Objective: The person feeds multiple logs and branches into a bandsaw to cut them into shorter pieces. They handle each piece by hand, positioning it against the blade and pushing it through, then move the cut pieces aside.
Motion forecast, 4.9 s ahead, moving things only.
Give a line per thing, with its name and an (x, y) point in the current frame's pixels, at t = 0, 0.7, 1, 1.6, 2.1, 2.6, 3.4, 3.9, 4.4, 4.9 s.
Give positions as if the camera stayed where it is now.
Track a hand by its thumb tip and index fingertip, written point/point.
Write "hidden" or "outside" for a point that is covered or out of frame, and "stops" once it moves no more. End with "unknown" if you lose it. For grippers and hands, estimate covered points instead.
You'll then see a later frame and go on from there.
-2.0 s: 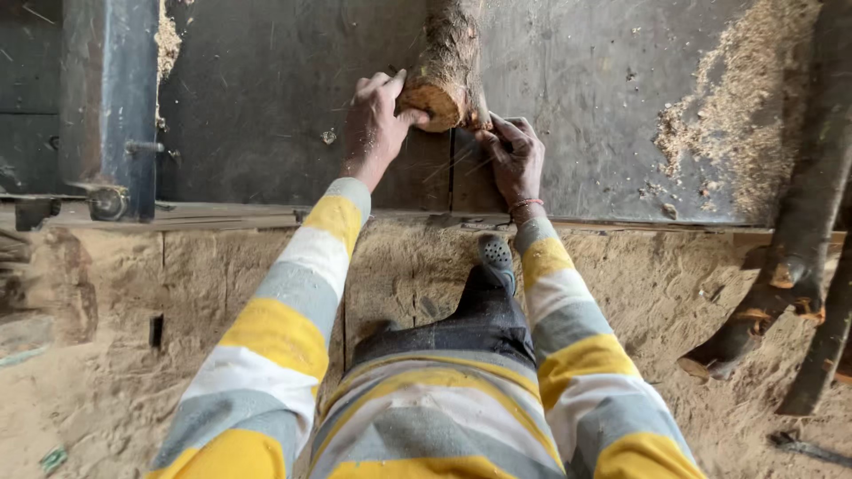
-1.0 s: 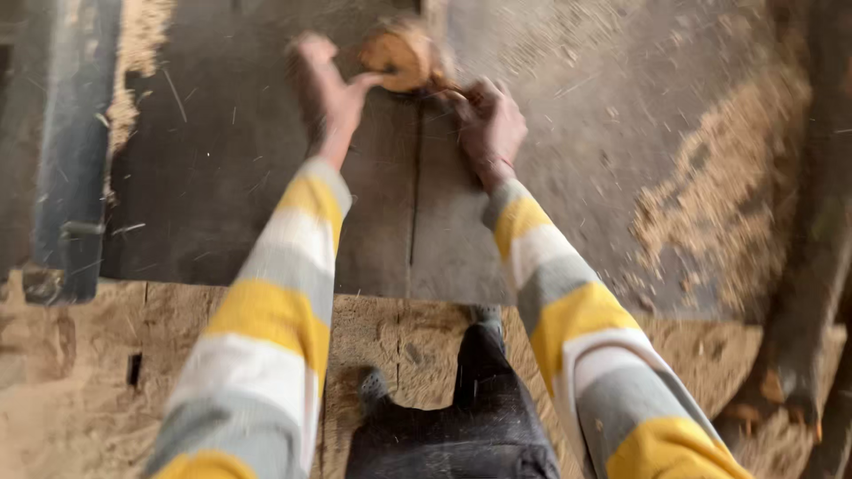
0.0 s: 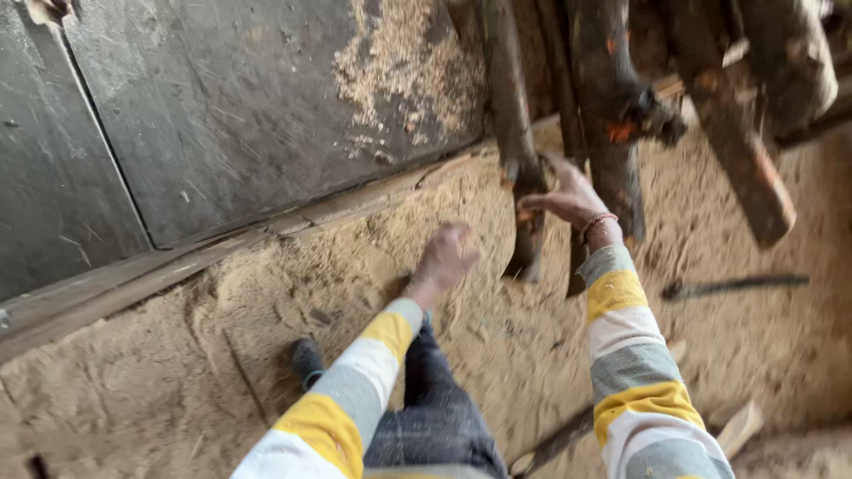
bent branch with cut stubs: (509, 106) (378, 153) (245, 258) (166, 334) (151, 316) (139, 370) (180, 216) (156, 163) (158, 320) (4, 167)
left hand: (478, 250)/(469, 228) (368, 318)/(376, 309) (239, 420)/(260, 390) outside outside/(288, 478) (306, 468)/(298, 452) (353, 359)/(342, 349) (296, 317)/(296, 292) outside/(236, 430) (204, 255)/(159, 228)
right hand: (519, 203)/(546, 151) (412, 217)/(403, 195) (291, 305)/(284, 301) (204, 457)/(211, 417) (296, 394)/(286, 365) (218, 389)/(249, 342) (246, 280)/(279, 250) (213, 204)/(251, 179) (245, 343)/(274, 301) (202, 343)/(214, 272)

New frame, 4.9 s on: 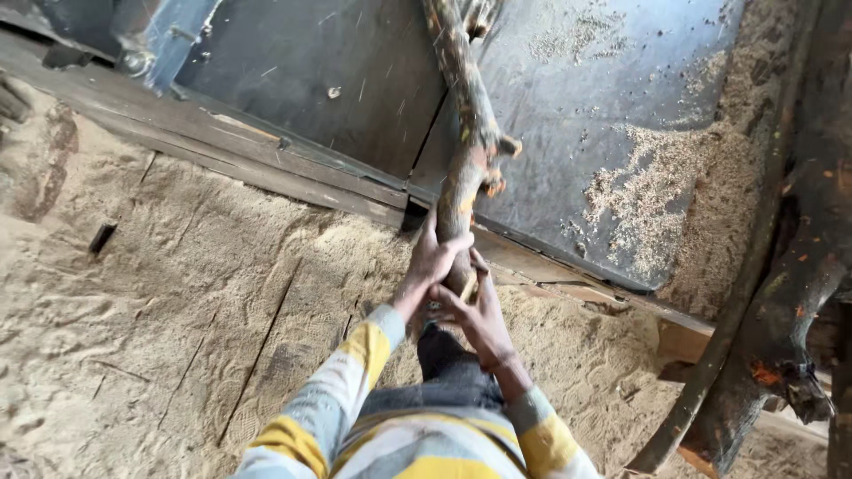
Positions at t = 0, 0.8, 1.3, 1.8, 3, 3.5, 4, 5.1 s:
bent branch with cut stubs: (474, 120) (511, 107) (617, 94) (657, 79) hidden hidden hidden hidden
thin curved stick: (762, 246) (762, 246) (762, 246) (781, 319) (351, 220) (314, 161) (418, 150) (579, 102)
left hand: (469, 238)/(447, 197) (493, 179)/(483, 168) (615, 120)/(605, 109) (620, 259)/(619, 268) (271, 415)/(285, 438) (311, 304)/(339, 308) (442, 284)/(466, 296) (531, 190)/(524, 193)
right hand: (443, 289)/(468, 252) (487, 219)/(489, 205) (686, 353)/(699, 359) (635, 410)/(639, 417) (270, 393)/(268, 396) (318, 256)/(316, 264) (439, 280)/(472, 241) (613, 300)/(613, 295)

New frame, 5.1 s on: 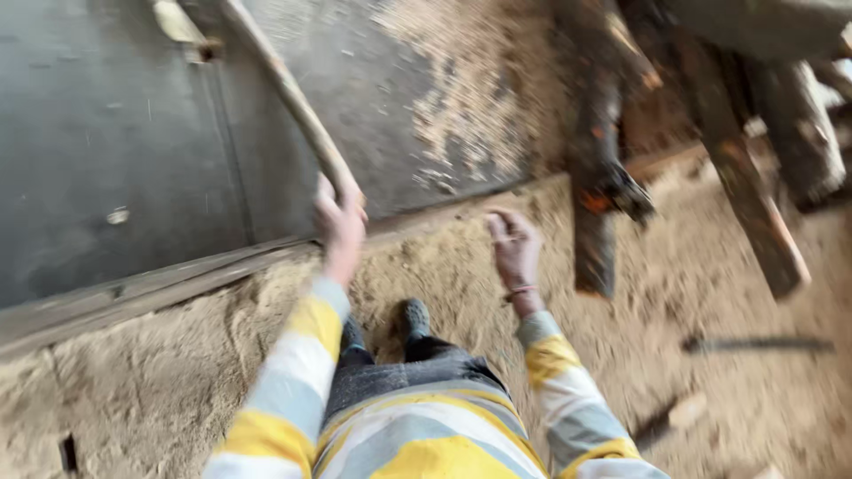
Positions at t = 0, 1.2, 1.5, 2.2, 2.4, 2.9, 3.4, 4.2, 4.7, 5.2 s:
thick knobby log: (596, 120) (424, 176) (356, 227) (326, 257) (298, 280) (131, 395) (85, 472) (85, 341) (73, 356) outside
left hand: (345, 178)/(347, 181) (404, 383)/(400, 347) (320, 435)/(326, 397) (428, 458)/(418, 409) (406, 463)/(417, 441) outside outside outside outside outside
right hand: (491, 214)/(490, 208) (384, 346)/(377, 334) (335, 383)/(333, 359) (361, 402)/(398, 361) (332, 418)/(354, 366) outside outside outside/(171, 414) outside/(188, 414) outside

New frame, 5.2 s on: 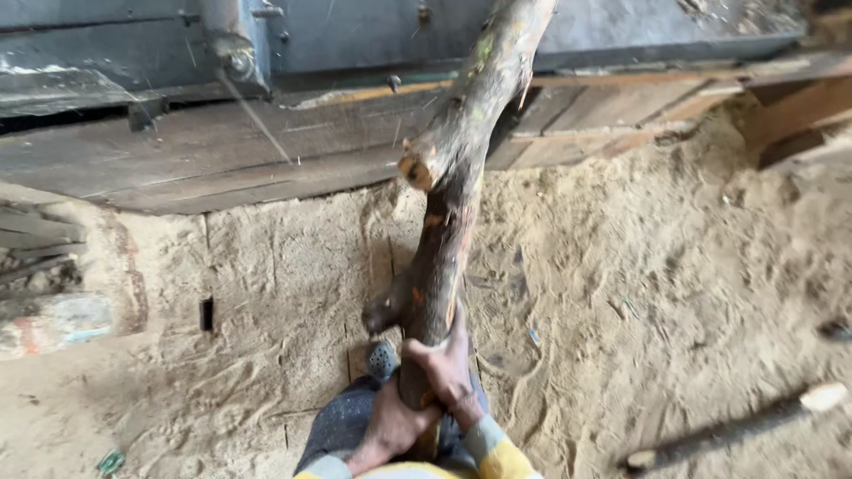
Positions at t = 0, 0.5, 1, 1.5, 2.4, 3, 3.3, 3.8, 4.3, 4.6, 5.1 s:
thick knobby log: (457, 180) (488, 115) (486, 17) outside outside outside outside outside outside outside hidden
curved log with dark core: (832, 16) (832, 16) (832, 16) (832, 16) (832, 16) (832, 16) (832, 16) (832, 16) (832, 16) (832, 16) outside
left hand: (439, 404)/(420, 371) (461, 318)/(450, 297) (484, 225)/(465, 223) (509, 187)/(487, 181) (497, 70)/(500, 87) (610, 71)/(556, 55) (644, 87)/(578, 34) (634, 26)/outside (666, 43)/outside outside (821, 51)/(759, 43)
right hand: (404, 344)/(447, 291) (429, 258)/(473, 220) (448, 164)/(485, 129) (471, 123)/(509, 97) (500, 37)/(506, 24) (593, 71)/(598, 21) (608, 59)/(614, 4) (608, 2)/outside (645, 22)/outside outside (800, 6)/(781, 18)

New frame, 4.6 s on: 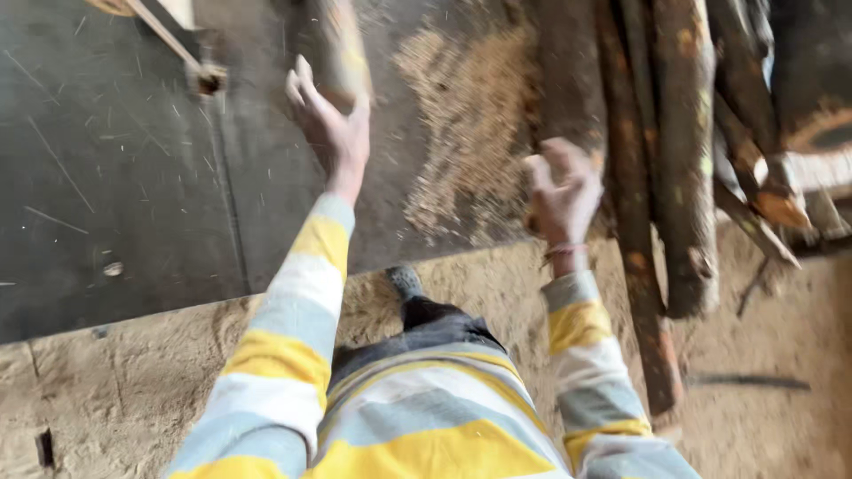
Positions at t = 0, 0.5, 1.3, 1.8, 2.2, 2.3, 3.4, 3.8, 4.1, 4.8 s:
curved log with dark core: (570, 87) (560, 107) (521, 226) (434, 242) (286, 313) (254, 329) (129, 302) (99, 207) (79, 189) (238, 245)
left hand: (379, 102)/(333, 69) (569, 240)/(527, 213) (403, 397)/(399, 361) (395, 354)/(436, 344) (267, 412)/(329, 398) (243, 435)/(306, 415) (205, 398)/(231, 374) (207, 305)/(226, 309) (183, 269)/(249, 252) (286, 293)/(348, 282)
right hand: (523, 167)/(544, 153) (550, 189)/(543, 191) (473, 340)/(473, 309) (416, 357)/(443, 305) (268, 411)/(347, 330) (238, 440)/(316, 351) outside/(243, 388) (176, 393)/(209, 304) (182, 312)/(225, 231) (290, 355)/(322, 295)

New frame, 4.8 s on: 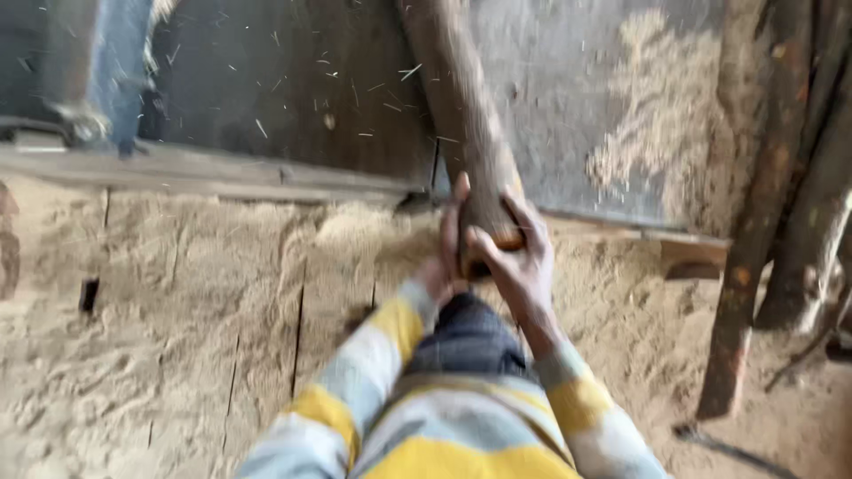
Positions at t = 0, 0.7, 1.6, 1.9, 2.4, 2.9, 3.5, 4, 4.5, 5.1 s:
curved log with dark core: (463, 113) (475, 73) (483, 60) (538, 65) hidden hidden hidden hidden hidden hidden
long straight branch with orange patches: (762, 213) (762, 213) (762, 213) (762, 213) (762, 213) (707, 285) (358, 389) outside (90, 468) (133, 367)
left hand: (464, 181)/(513, 193) (449, 82)/(507, 97) (468, 60)/(505, 68) outside/(521, 3) (561, 119)/(575, 129) (550, 331)/(558, 346) (331, 468)/(335, 448) outside outside (169, 455)/(182, 443)
right hand: (471, 237)/(507, 193) (458, 137)/(498, 92) (501, 105)/(519, 71) (636, 229)/(648, 221) (642, 346)/(688, 353) (612, 383)/(621, 377) (326, 409)/(325, 395) outside (127, 471)/(150, 461) (165, 388)/(186, 379)

